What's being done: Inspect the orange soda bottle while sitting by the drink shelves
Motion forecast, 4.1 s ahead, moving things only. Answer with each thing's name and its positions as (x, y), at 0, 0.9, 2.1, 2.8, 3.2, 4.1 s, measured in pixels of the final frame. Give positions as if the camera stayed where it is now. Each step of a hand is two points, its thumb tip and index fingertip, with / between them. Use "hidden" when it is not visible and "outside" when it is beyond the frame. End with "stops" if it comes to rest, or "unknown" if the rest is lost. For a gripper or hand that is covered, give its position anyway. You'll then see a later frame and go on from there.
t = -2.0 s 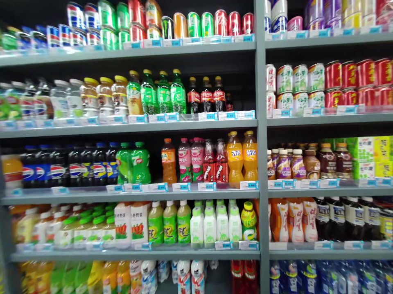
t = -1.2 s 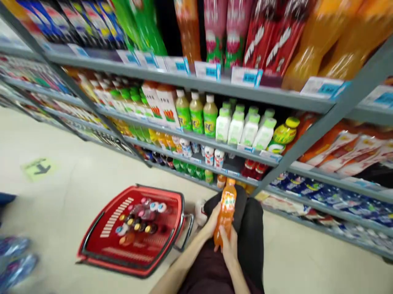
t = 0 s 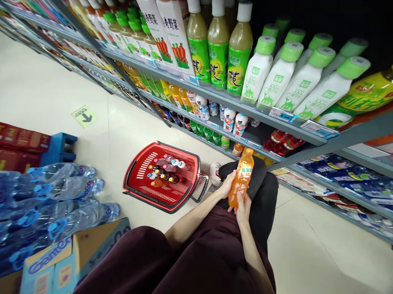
left hand: (235, 170)/(247, 174) (236, 169)/(247, 174) (239, 173)/(245, 170) (238, 175)/(240, 167) (237, 175)/(237, 162) (237, 175)/(235, 160)
right hand: (238, 192)/(235, 187) (238, 191)/(234, 187) (238, 191)/(234, 187) (227, 197)/(237, 186) (237, 196)/(239, 187) (239, 196)/(238, 185)

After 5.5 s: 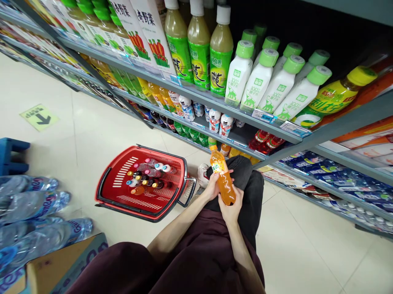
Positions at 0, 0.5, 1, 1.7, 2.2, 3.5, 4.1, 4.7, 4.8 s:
orange soda bottle: (222, 176) (220, 176) (221, 178) (223, 178) (223, 178) (213, 207) (219, 206) stops
left hand: (219, 173)/(229, 169) (223, 178)/(223, 164) (225, 182)/(228, 167) (227, 183)/(229, 171) (227, 181)/(228, 170) (214, 209)/(233, 208) (222, 189)/(234, 200) (224, 188)/(236, 195) (226, 188)/(237, 195)
right hand: (221, 194)/(232, 185) (223, 194)/(231, 186) (233, 190)/(229, 182) (225, 194)/(231, 187) (222, 193)/(231, 190) (218, 172)/(218, 165) (222, 166)/(223, 171) stops

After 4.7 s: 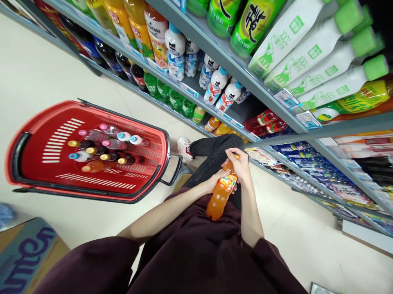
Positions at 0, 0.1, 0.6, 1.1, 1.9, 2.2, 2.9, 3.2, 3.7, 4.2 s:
orange soda bottle: (223, 189) (223, 190) (229, 191) (232, 190) (247, 203) (248, 218) (243, 220) (255, 213) (248, 208) (229, 190)
left hand: (229, 172)/(237, 178) (230, 172)/(237, 178) (234, 174)/(240, 172) (239, 182)/(242, 169) (243, 204)/(247, 195) (239, 216)/(243, 208) (242, 218)/(244, 210) (241, 225)/(250, 202) (240, 227)/(237, 214) (231, 201)/(227, 181)
right hand: (226, 150)/(226, 152) (228, 151)/(228, 153) (238, 161)/(237, 158) (241, 165)/(242, 164) (272, 196)/(266, 198) (274, 246)/(280, 229) (251, 204)/(248, 204) (278, 218)/(265, 212) (272, 208)/(259, 193) (249, 174)/(239, 169)

